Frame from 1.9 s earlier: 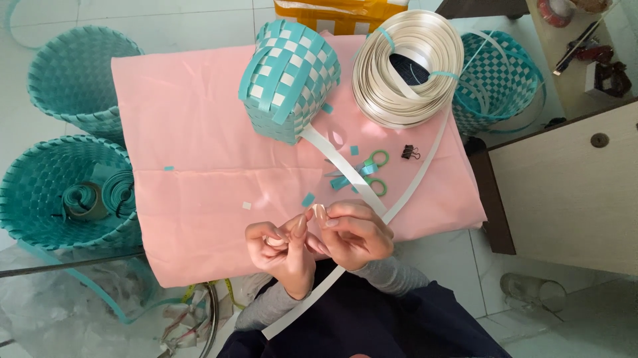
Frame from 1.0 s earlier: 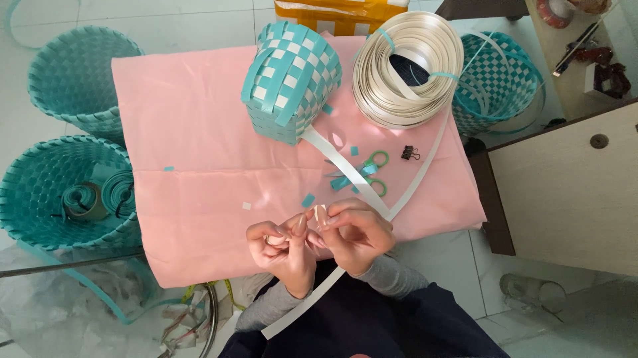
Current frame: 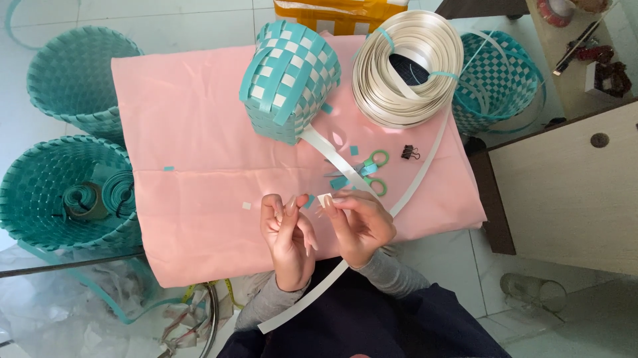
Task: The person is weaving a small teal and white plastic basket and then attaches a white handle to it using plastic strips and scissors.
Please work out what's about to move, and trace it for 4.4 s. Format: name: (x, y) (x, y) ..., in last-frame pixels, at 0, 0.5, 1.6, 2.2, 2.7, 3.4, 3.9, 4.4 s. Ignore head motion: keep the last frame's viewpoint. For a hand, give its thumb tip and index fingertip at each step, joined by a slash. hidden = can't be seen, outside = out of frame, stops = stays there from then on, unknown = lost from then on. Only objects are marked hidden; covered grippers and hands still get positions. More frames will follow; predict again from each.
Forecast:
left hand: (288, 205)/(277, 211) (289, 203)/(278, 207) (295, 213)/(271, 209) (305, 284)/(297, 203) outside/(365, 337) (363, 303)/(426, 299) (344, 309)/(384, 288) (334, 297)/(400, 298)
right hand: (324, 200)/(335, 200) (320, 201)/(327, 202) (325, 208)/(326, 214) (319, 191)/(321, 184) stops

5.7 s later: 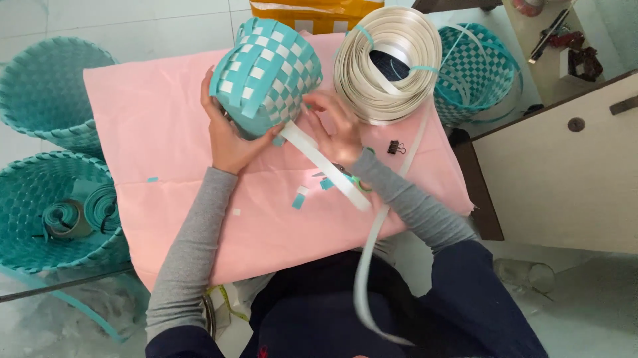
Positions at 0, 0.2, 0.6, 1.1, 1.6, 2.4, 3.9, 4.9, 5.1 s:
small teal and white woven basket: (265, 77) (277, 81) (288, 89) (292, 88) (289, 90) (298, 96) (283, 85) (280, 85) (277, 83)
white plastic handle strip: (325, 165) (323, 181) (323, 199) (315, 202) (297, 205) (307, 213) (310, 176) (319, 191) (321, 188)
left hand: (282, 127)/(213, 75) (289, 135)/(221, 77) (302, 143)/(243, 85) (300, 139)/(250, 84) (296, 137)/(240, 82) (302, 148)/(249, 83) (296, 137)/(233, 80) (293, 136)/(229, 82) (293, 134)/(226, 81)
right hand: (309, 114)/(309, 97) (295, 133)/(300, 115) (294, 137)/(304, 141) (306, 137)/(320, 136) (340, 169)/(348, 160) (303, 135)/(303, 130) (325, 130)/(317, 138) (305, 130)/(306, 144) (305, 126)/(305, 147)

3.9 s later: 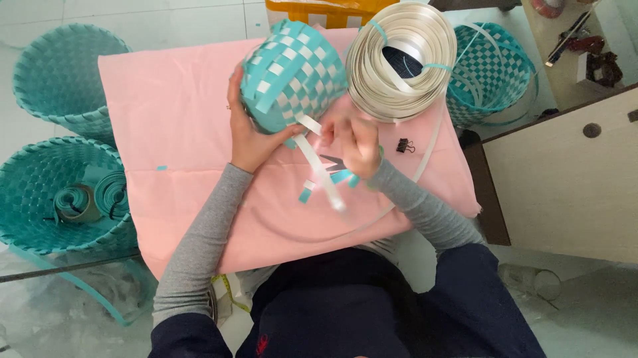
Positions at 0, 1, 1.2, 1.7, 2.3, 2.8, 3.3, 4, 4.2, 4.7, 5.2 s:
small teal and white woven basket: (292, 77) (289, 76) (286, 75) (285, 74) (288, 76) (290, 78) (284, 73) (306, 85) (306, 86) (310, 91) (311, 92)
white plastic handle strip: (318, 169) (326, 185) (328, 181) (345, 170) (359, 162) (358, 166) (342, 168) (334, 188) (343, 197) (336, 200) (326, 208)
left hand: (304, 129)/(242, 70) (301, 129)/(239, 72) (301, 127)/(236, 71) (305, 122)/(235, 74) (310, 121)/(243, 81) (312, 125)/(245, 85) (300, 118)/(222, 72) (311, 141)/(266, 85) (311, 141)/(266, 85) (314, 142)/(274, 85) (314, 145)/(277, 86)
right hand: (334, 122)/(326, 131) (313, 122)/(314, 137) (313, 118)/(313, 139) (317, 115)/(315, 142) (322, 114)/(316, 141) (315, 113)/(317, 139) (309, 116)/(307, 126) (307, 129)/(311, 115) (304, 136)/(311, 126) (312, 136)/(310, 134) (311, 133)/(319, 122)

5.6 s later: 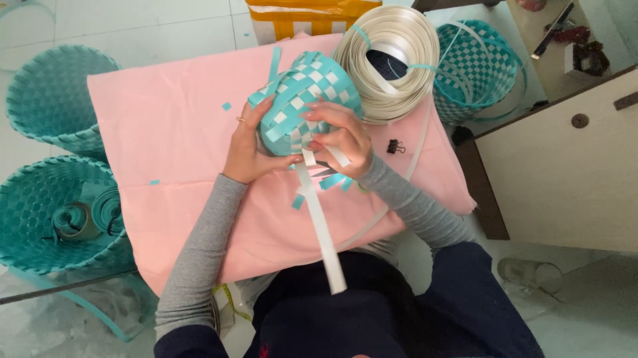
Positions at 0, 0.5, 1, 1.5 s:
white plastic handle strip: (320, 224) (315, 210) (333, 208) (324, 206)
right hand: (304, 141)/(313, 134) (303, 128)/(305, 123) (330, 114)/(327, 115) (308, 125)/(317, 105)

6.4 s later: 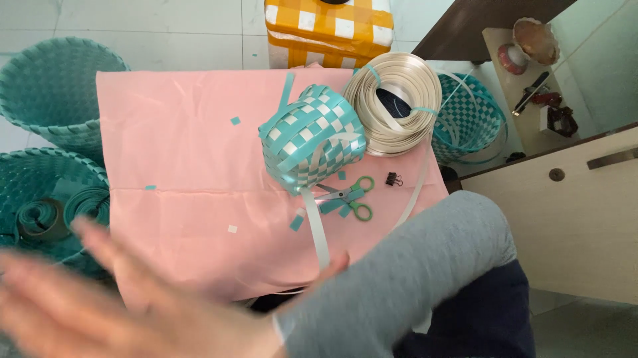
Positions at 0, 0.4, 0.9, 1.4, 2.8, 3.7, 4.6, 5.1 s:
small teal and white woven basket: (311, 137) (311, 137) (311, 137) (315, 132) (285, 113) (285, 112) (286, 110) (281, 107)
white plastic handle strip: (317, 228) (317, 228) (317, 228) (317, 228) (327, 209) (330, 207) (331, 206) (327, 201)
right hand: (69, 324)/(28, 297) (181, 168)/(177, 133) (197, 160)/(194, 130) (423, 122)/(407, 98) (322, 142)/(321, 157) (309, 138)/(315, 152) (306, 138)/(305, 161) (301, 139)/(303, 156)

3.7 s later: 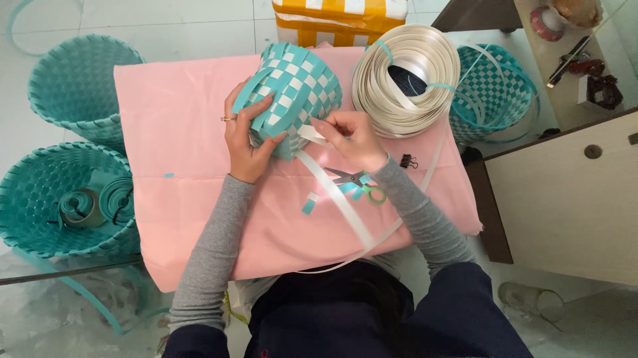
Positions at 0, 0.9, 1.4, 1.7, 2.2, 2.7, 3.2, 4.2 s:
small teal and white woven basket: (289, 99) (292, 97) (286, 95) (292, 97) (286, 93) (301, 103) (307, 106) (303, 99)
white plastic handle strip: (338, 198) (338, 198) (332, 193) (339, 196) (316, 190) (330, 214) (334, 218) (350, 193)
left hand: (288, 133)/(272, 95) (310, 135)/(279, 100) (302, 129)/(266, 92) (307, 136)/(276, 99) (298, 128)/(262, 91) (312, 146)/(285, 104) (315, 153)/(291, 110) (314, 157)/(310, 121)
right hand: (319, 125)/(326, 140) (315, 126)/(315, 149) (309, 127)/(312, 145) (308, 130)/(312, 145) (309, 127)/(314, 138) (312, 128)/(322, 126) (312, 131)/(315, 130) (362, 118)/(351, 124)

